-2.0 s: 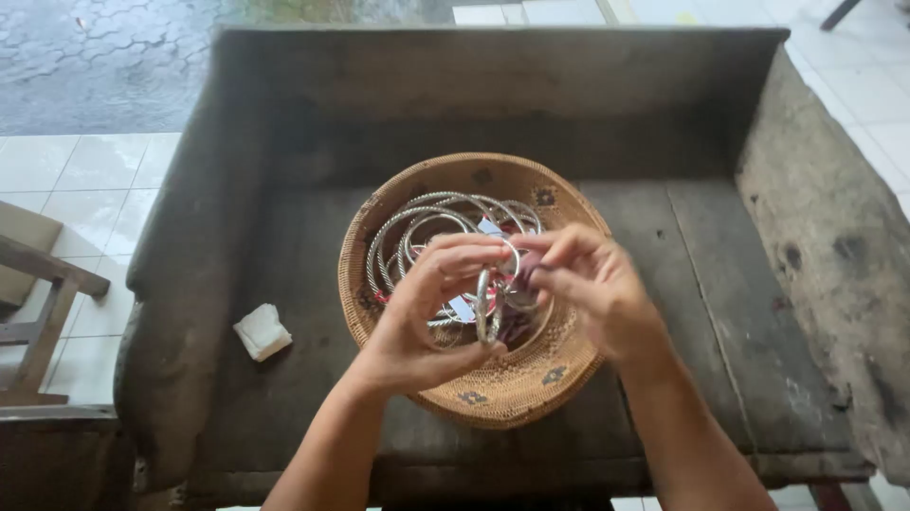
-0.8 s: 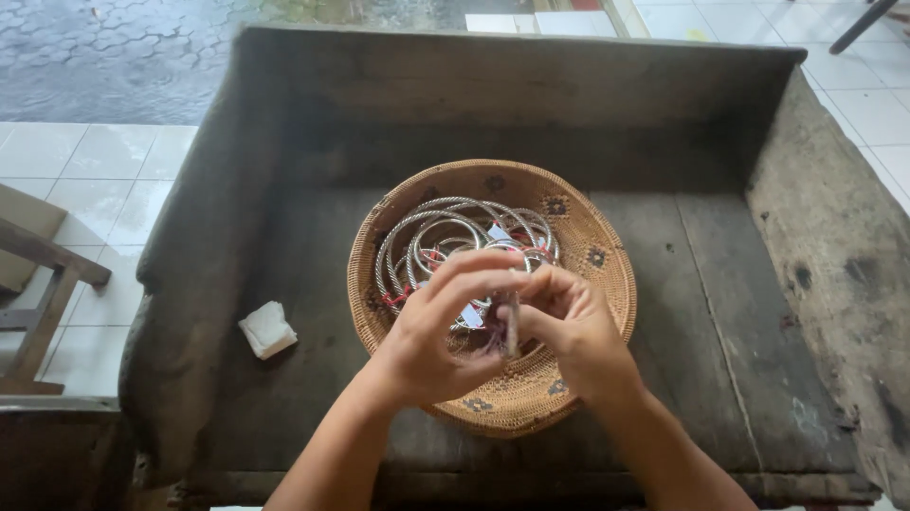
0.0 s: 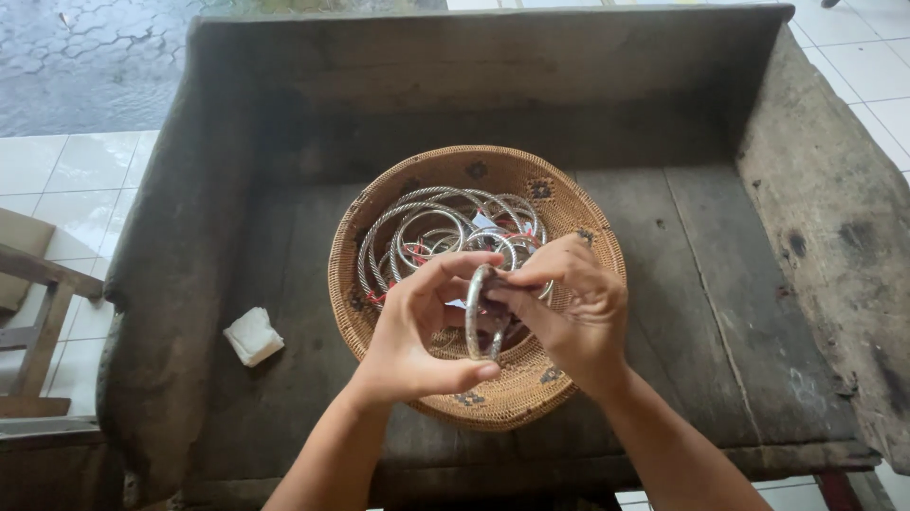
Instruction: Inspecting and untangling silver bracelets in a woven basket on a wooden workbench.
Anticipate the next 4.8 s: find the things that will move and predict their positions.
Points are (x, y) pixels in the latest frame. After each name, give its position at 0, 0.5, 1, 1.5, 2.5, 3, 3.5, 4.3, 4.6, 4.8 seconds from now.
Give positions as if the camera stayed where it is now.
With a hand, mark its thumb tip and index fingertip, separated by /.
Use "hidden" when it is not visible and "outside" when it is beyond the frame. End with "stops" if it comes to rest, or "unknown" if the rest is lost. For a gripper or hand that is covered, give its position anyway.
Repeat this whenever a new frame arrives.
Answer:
smooth silver bangle with red thread: (485, 314) (490, 311) (494, 310) (482, 311) (469, 290) (472, 315) (471, 323) (481, 309) (491, 297) (490, 316)
small purple polishing cloth: (495, 290) (480, 288) (469, 329) (489, 287) (498, 284) (480, 284) (481, 290) (499, 276) (500, 284) (481, 294)
left hand: (504, 385)/(498, 262) (512, 364)/(492, 251) (492, 336)/(506, 282) (504, 372)/(488, 254) (455, 279)/(488, 264) (471, 283)/(507, 308) (481, 317)/(501, 305) (468, 293)/(504, 273) (504, 379)/(485, 230) (498, 359)/(498, 255)
right hand: (495, 290)/(511, 282) (484, 293)/(494, 287) (466, 317)/(470, 319) (486, 293)/(498, 283) (489, 284)/(506, 275) (484, 283)/(492, 283) (477, 294)/(485, 290) (500, 280)/(513, 291) (491, 277)/(504, 275) (481, 285)/(495, 280)

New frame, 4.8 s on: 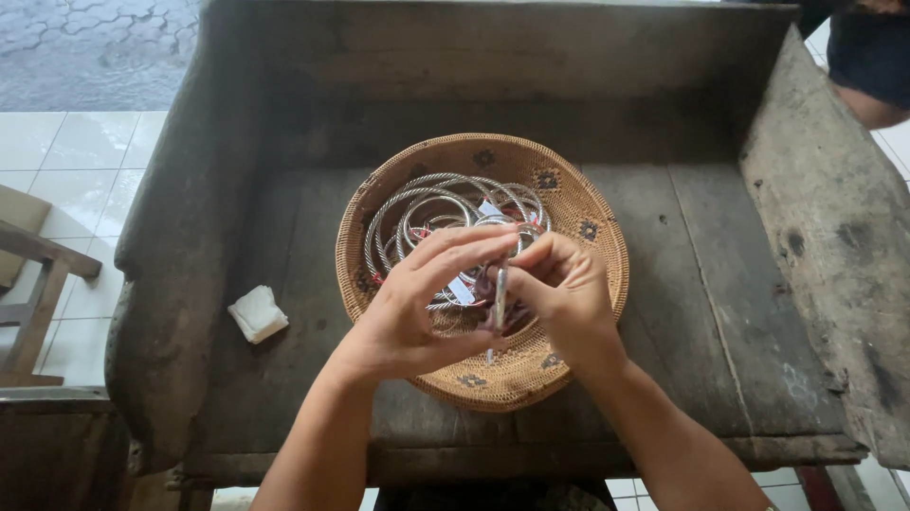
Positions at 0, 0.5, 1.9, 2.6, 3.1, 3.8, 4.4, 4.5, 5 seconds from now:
smooth silver bangle with red thread: (499, 301) (495, 306) (494, 302) (486, 312) (478, 310) (474, 312) (508, 278) (502, 292) (491, 305)
small purple polishing cloth: (489, 281) (480, 289) (504, 286) (463, 321) (482, 291) (501, 283) (516, 260) (503, 279) (491, 290)
left hand: (508, 342)/(513, 239) (509, 358)/(507, 247) (505, 364)/(504, 250) (498, 348)/(513, 265) (496, 374)/(495, 257) (462, 303)/(502, 299) (533, 366)/(496, 204) (531, 358)/(505, 219) (519, 361)/(506, 247)
right hand: (489, 272)/(503, 268) (481, 283)/(492, 274) (503, 274)/(513, 270) (466, 315)/(476, 316) (482, 293)/(492, 289) (506, 276)/(515, 284) (519, 265)/(528, 264) (506, 275)/(516, 272) (489, 287)/(508, 287)

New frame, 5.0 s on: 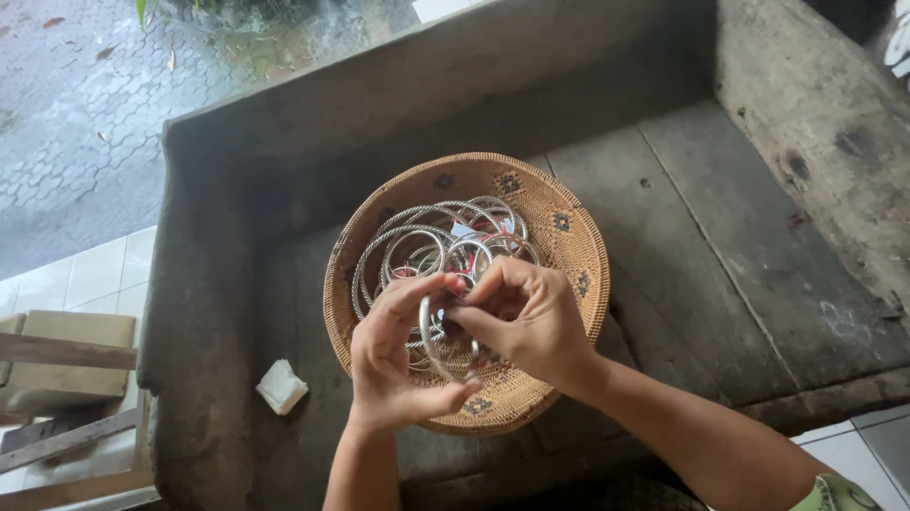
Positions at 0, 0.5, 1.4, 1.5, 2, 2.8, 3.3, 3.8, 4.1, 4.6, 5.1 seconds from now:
smooth silver bangle with red thread: (448, 335) (460, 344) (451, 342) (448, 342) (459, 311) (450, 344) (438, 336) (454, 334) (453, 335) (478, 498) (525, 485)
small purple polishing cloth: (451, 318) (461, 315) (455, 308) (459, 311) (469, 284) (451, 313) (447, 326) (454, 311) (453, 307) (502, 419) hidden
left hand: (480, 385)/(445, 277) (439, 367)/(497, 349) (427, 337)/(480, 325) (416, 317)/(484, 334) (497, 367)/(435, 260) (474, 404)/(460, 296) (488, 377)/(431, 280) (477, 389)/(459, 292) (480, 390)/(454, 284) (466, 471)/(438, 420) unknown
right hand: (448, 316)/(467, 310) (461, 318)/(473, 312) (458, 300)/(470, 307) (461, 302)/(471, 307) (467, 286)/(488, 285) (451, 308)/(462, 303) (451, 328)/(459, 323) (449, 312)/(462, 303) (451, 309)/(462, 304) (481, 447)/(512, 459) (475, 351)/(492, 359)

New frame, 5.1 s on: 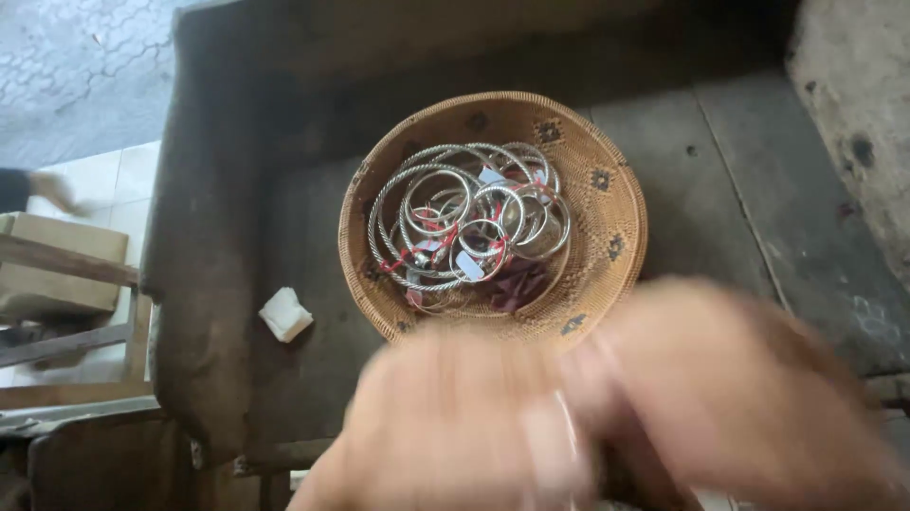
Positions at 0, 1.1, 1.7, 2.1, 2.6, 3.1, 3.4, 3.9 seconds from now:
smooth silver bangle with red thread: (569, 447) (492, 267) (493, 272) (487, 290) (492, 268) (486, 284) (507, 248) (505, 263)
small purple polishing cloth: hidden (499, 239) (498, 248) (499, 250) (498, 247) (504, 250) (518, 227) (510, 241)
right hand: (530, 303)/(540, 315) (501, 240)/(506, 232) (502, 249)/(508, 246) (502, 251)/(507, 252) (504, 255)/(510, 247) (508, 248)/(512, 256) (525, 227)/(532, 229) (511, 241)/(523, 238)

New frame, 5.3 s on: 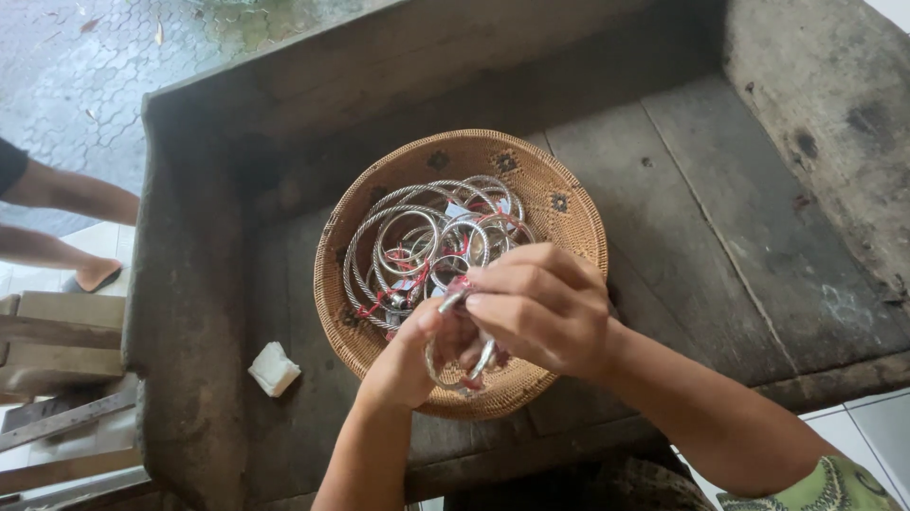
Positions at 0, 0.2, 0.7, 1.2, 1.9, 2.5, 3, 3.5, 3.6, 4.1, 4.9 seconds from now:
smooth silver bangle with red thread: (459, 341) (461, 342) (462, 334) (456, 313) (462, 315) (451, 321) (457, 323) (451, 334) (451, 337) (458, 291) (457, 316)
small purple polishing cloth: (461, 290) (463, 289) (462, 288) (468, 266) (450, 330) (450, 293) (461, 285) (462, 287) (461, 293) (469, 273) (462, 290)
left hand: (433, 317)/(497, 322) (439, 328)/(504, 321) (475, 387)/(479, 304) (486, 373)/(452, 256) (478, 334)/(456, 270) (486, 358)/(444, 270) (475, 377)/(462, 273) (426, 316)/(489, 322) (421, 302)/(488, 329) (498, 344)/(436, 234) (474, 374)/(455, 265)
right hand: (470, 309)/(470, 310) (473, 307)/(473, 309) (466, 290)/(479, 290) (462, 274)/(476, 277) (448, 323)/(459, 324) (455, 301)/(462, 295) (462, 281)/(473, 290) (461, 298)/(468, 304) (461, 299)/(468, 304) (472, 270)/(484, 269) (460, 284)/(468, 281)

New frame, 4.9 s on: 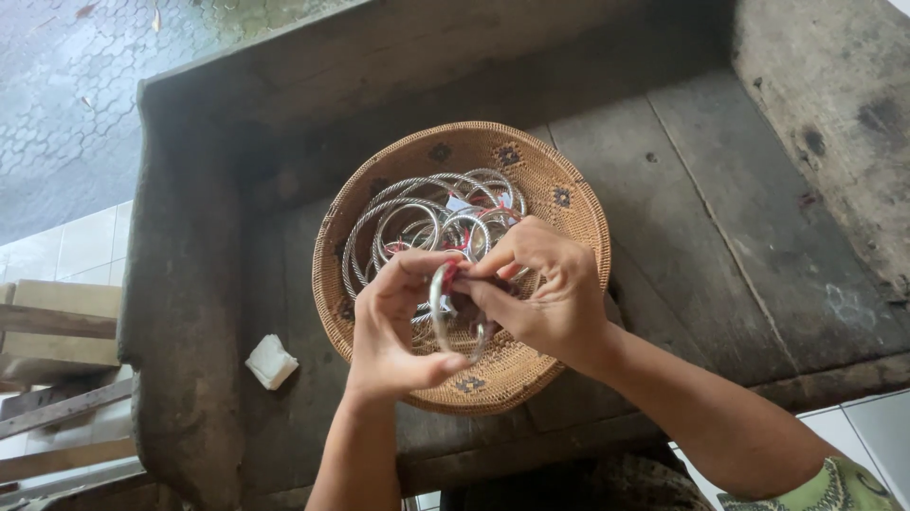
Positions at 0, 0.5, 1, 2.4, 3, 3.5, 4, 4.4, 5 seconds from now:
smooth silver bangle with red thread: (456, 312) (459, 320) (460, 319) (470, 322) (469, 327) (449, 308) (456, 315) (463, 330) (474, 285)
small purple polishing cloth: (462, 287) (458, 282) (461, 282) (454, 346) (451, 324) (458, 291) (461, 282) (454, 291) (470, 273)
left hand: (473, 372)/(455, 261) (461, 356)/(469, 270) (460, 339)/(474, 280) (481, 345)/(463, 294) (484, 347)/(457, 280) (476, 359)/(440, 263) (456, 316)/(474, 265) (465, 274)/(504, 283) (498, 345)/(430, 229)
right hand: (461, 280)/(468, 277) (463, 278)/(470, 277) (465, 277)/(470, 277) (446, 341)/(451, 337) (451, 301)/(471, 302) (455, 286)/(472, 296) (455, 278)/(471, 284) (446, 295)/(462, 301) (470, 267)/(485, 267)

